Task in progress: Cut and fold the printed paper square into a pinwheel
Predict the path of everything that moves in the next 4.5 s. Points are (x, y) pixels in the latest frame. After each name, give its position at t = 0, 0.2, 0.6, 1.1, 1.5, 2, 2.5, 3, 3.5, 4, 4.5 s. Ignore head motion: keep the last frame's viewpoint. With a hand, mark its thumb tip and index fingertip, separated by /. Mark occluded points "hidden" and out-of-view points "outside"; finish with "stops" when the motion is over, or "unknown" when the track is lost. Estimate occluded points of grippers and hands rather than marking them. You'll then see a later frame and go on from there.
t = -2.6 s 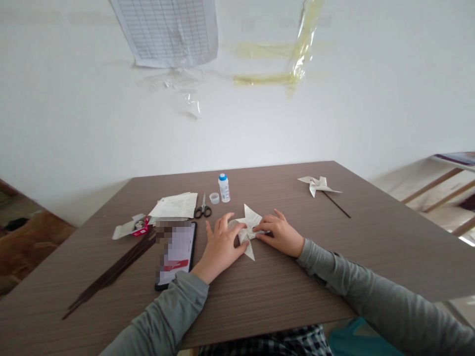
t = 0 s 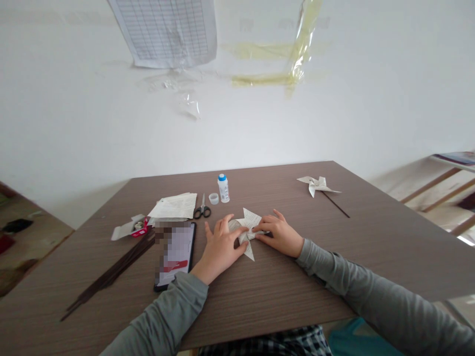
left hand: (242, 243)/(246, 231) (241, 242)/(245, 229) (238, 242)/(240, 229) (232, 240)/(239, 228) (231, 234)/(236, 222) (238, 239)/(240, 223) (237, 237)/(242, 227) (237, 239)/(242, 227) (235, 239)/(240, 223) (232, 240)/(235, 228) (230, 241)/(233, 228)
right hand: (255, 235)/(250, 234) (255, 235)/(250, 234) (255, 235)/(250, 234) (258, 229)/(251, 229) (263, 231)/(251, 230) (263, 233)/(248, 235) (262, 232)/(253, 235) (262, 232)/(253, 234) (261, 232)/(255, 236) (259, 229)/(253, 231) (239, 192)/(234, 182)

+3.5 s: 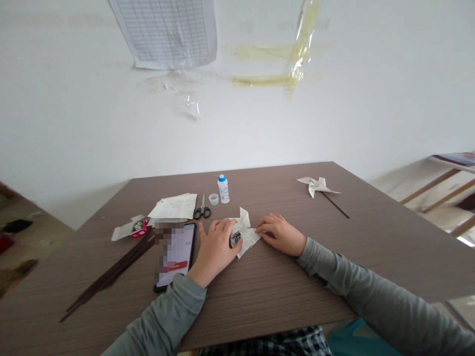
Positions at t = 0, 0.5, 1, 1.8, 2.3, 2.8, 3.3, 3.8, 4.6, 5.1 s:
glue bottle with blue top: (223, 189) (223, 189) (223, 189) (222, 189) (240, 184) (264, 200) (263, 200) (264, 200) (270, 197) (254, 209)
left hand: (235, 240)/(240, 224) (232, 241)/(235, 229) (230, 241)/(233, 228) (228, 241)/(230, 227) (229, 242)/(232, 228) (235, 242)/(237, 226) stops
right hand: (261, 232)/(255, 236) (258, 229)/(252, 232) (239, 193)/(234, 183) (219, 194)/(221, 186) (236, 187)/(239, 179) (260, 204)/(263, 195) (263, 205)/(270, 203) (270, 206)/(256, 203) (259, 203)/(258, 191) (243, 216)/(247, 217)

